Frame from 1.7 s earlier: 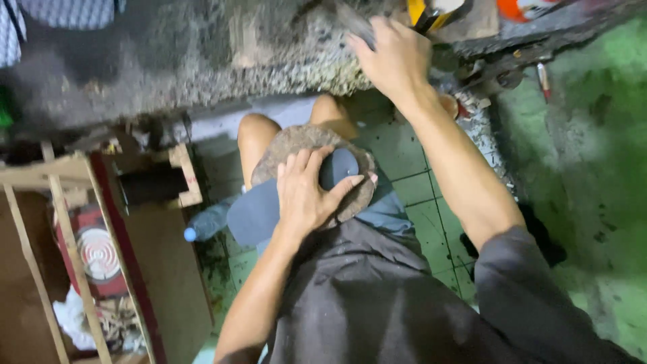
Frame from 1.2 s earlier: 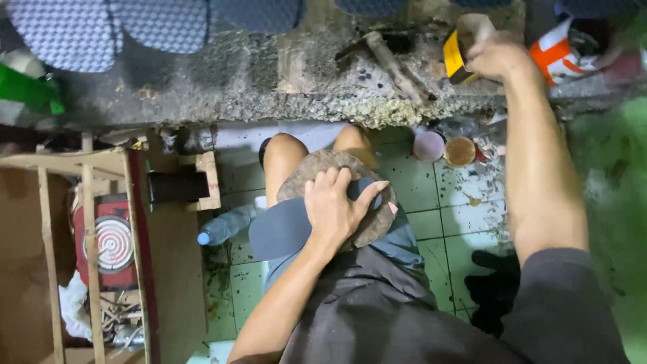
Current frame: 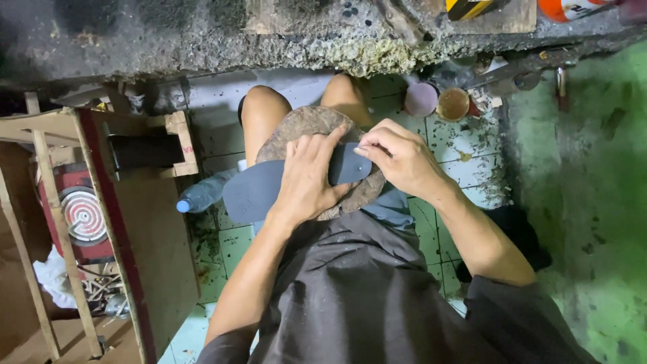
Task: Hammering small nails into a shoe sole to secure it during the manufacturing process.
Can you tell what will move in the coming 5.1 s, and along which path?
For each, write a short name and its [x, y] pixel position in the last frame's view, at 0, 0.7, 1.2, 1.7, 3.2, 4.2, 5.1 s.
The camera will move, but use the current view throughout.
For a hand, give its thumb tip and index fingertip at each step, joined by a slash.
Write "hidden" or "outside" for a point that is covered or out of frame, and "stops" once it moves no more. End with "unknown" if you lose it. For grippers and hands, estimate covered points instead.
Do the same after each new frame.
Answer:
wooden-handled hammer: [399, 18] [399, 18] [387, 125] [550, 257] [410, 3] stops
dark grey shoe sole: [283, 186] [284, 185] [282, 183] [282, 182] [295, 181] [304, 174] [298, 174]
small metal nail: [357, 150] [361, 151] [357, 149] [357, 149] [367, 154] [373, 138] [369, 134]
left hand: [346, 188]/[341, 127] [349, 185]/[344, 141] [355, 186]/[340, 142] [357, 187]/[342, 141] [358, 178]/[351, 149] [364, 170]/[358, 137] [343, 175]/[342, 125]
right hand: [360, 145]/[359, 144] [367, 71]/[366, 54] [398, 141]/[393, 122] [425, 226]/[425, 210] outside outside [364, 165]/[359, 161]

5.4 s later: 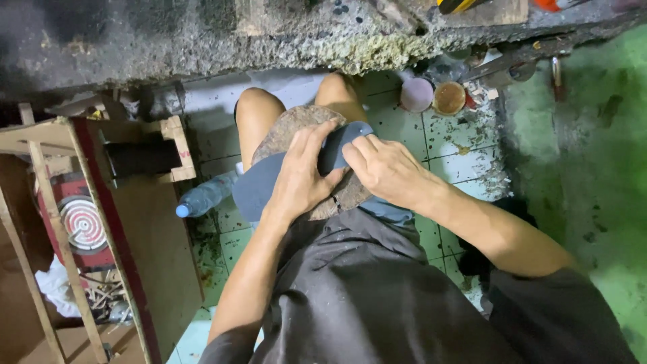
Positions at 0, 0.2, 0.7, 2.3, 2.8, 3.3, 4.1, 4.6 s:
wooden-handled hammer: [394, 14] [394, 14] outside [437, 284] [391, 176] [406, 109] outside outside
small metal nail: [361, 129] [362, 131] [364, 133] [367, 131] [369, 129] [368, 129] [369, 124] [372, 142]
small metal nail: [346, 151] [343, 152] [353, 156] [354, 156] [356, 156] [356, 154] [354, 151] [355, 165]
left hand: [340, 171]/[335, 121] [340, 170]/[333, 121] [351, 168]/[336, 130] [347, 174]/[338, 131] [349, 172]/[335, 121] [348, 176]/[337, 126] [362, 164]/[340, 119] [363, 180]/[347, 131]
right hand: [355, 161]/[351, 158] [357, 157]/[352, 155] outside [426, 227]/[428, 218] [404, 199]/[411, 196] [387, 127]/[408, 131] outside outside

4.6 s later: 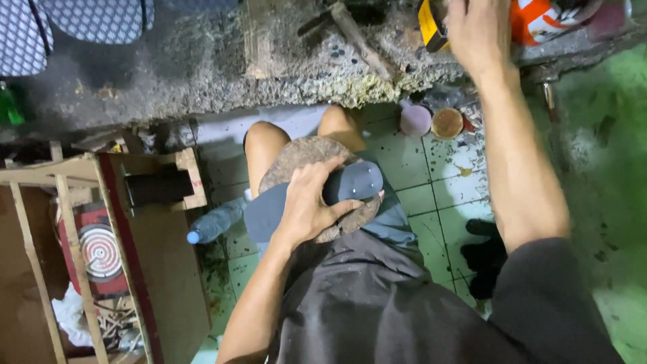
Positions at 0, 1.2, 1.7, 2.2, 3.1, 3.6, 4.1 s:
wooden-handled hammer: [356, 38] [356, 38] [356, 38] [348, 54] [501, 286] [384, 183] [383, 33]
left hand: [361, 205]/[345, 161] [351, 199]/[339, 172] [353, 210]/[336, 160] [348, 207]/[334, 159] [349, 207]/[322, 143] [352, 204]/[329, 144] [347, 205]/[333, 156]
right hand: [446, 6]/[444, 5] [355, 174]/[348, 172] [357, 184]/[351, 178] [343, 78]/[350, 64] [403, 230]/[404, 223] [389, 201]/[402, 214] [364, 116]/[366, 90]

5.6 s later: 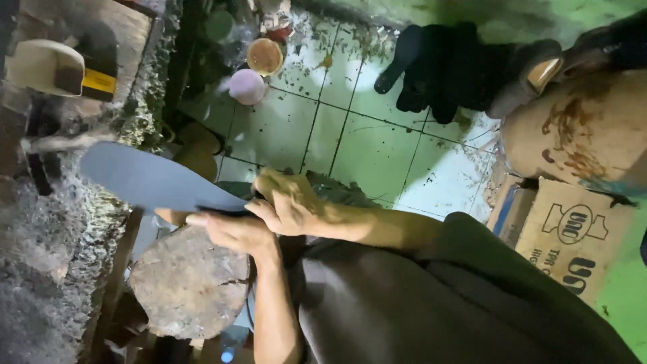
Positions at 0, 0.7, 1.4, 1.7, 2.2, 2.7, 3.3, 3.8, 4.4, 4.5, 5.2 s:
dark grey shoe sole: hidden hidden hidden hidden hidden hidden [86, 348] [157, 333] [157, 333] [157, 332] [164, 329]
left hand: [212, 216]/[217, 198] [317, 178]/[312, 171] [308, 186]/[306, 180] [296, 192]/[295, 192] [291, 191]/[293, 177] [199, 273]/[216, 219] [95, 357]/[65, 331] [181, 284]/[132, 277] [180, 283]/[131, 276] [184, 286]/[134, 278] [195, 279]/[133, 276]
right hand: [253, 200]/[259, 200] [456, 84]/[462, 87] [339, 168]/[339, 168] [240, 97]/[238, 100] unknown

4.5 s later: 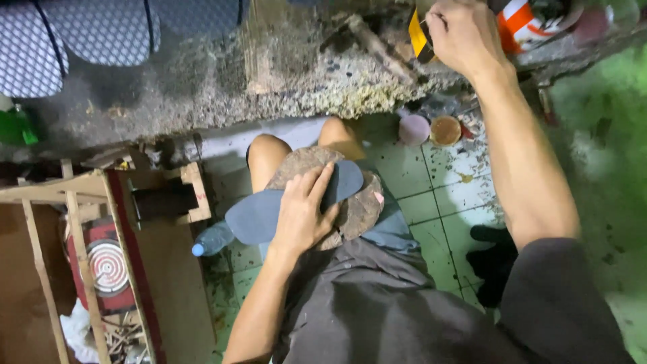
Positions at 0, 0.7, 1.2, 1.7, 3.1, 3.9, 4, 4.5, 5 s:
wooden-handled hammer: [379, 48] [379, 48] [379, 48] [379, 48] [390, 197] [355, 48] stops
small metal nail: hidden [359, 185] [356, 180] [346, 180] [352, 182] [350, 185] [350, 186] [351, 193] [351, 197]
right hand: [433, 22]/[435, 35] [364, 182]/[358, 180] [362, 179]/[356, 177] [352, 181]/[349, 173] [391, 224]/[400, 226] [384, 25]/[395, 36] [397, 22]/[406, 32] [426, 31]/[430, 36] [433, 10]/[440, 18]

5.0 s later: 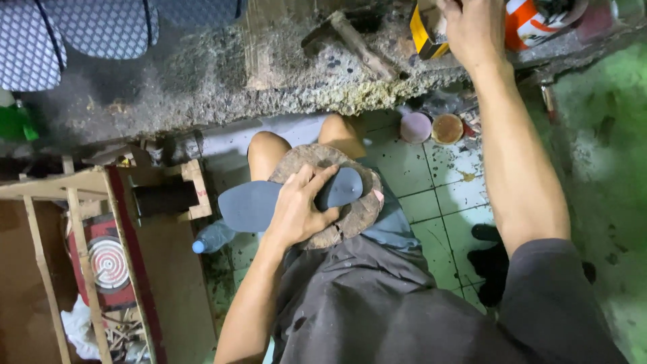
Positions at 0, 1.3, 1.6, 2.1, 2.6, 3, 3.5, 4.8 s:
wooden-handled hammer: [359, 43] [359, 43] [359, 43] [362, 123] [492, 211] [481, 267] [359, 21] [371, 52]
dark grey shoe sole: [285, 200] [280, 197] [282, 199] [282, 199] [284, 197] [286, 200] [287, 201] [298, 188]
small metal nail: [354, 191] hidden [354, 187] [351, 189] [353, 186] [355, 186] [356, 186] [362, 167]
small metal nail: hidden hidden [350, 173] [349, 174] [350, 170] [351, 173] [351, 172] [357, 155]
left hand: [336, 207]/[335, 164] [334, 206]/[337, 165] [333, 206]/[334, 165] [331, 206]/[332, 165] [334, 208]/[335, 167] [335, 208]/[335, 167] [338, 209]/[336, 165] [339, 194]/[330, 141]
right hand: [439, 1]/[446, 10] [354, 178]/[354, 179] [347, 127]/[354, 128] [372, 140]/[378, 140] [408, 221]/[418, 230] [383, 225]/[396, 219] [363, 48]/[379, 55] unknown

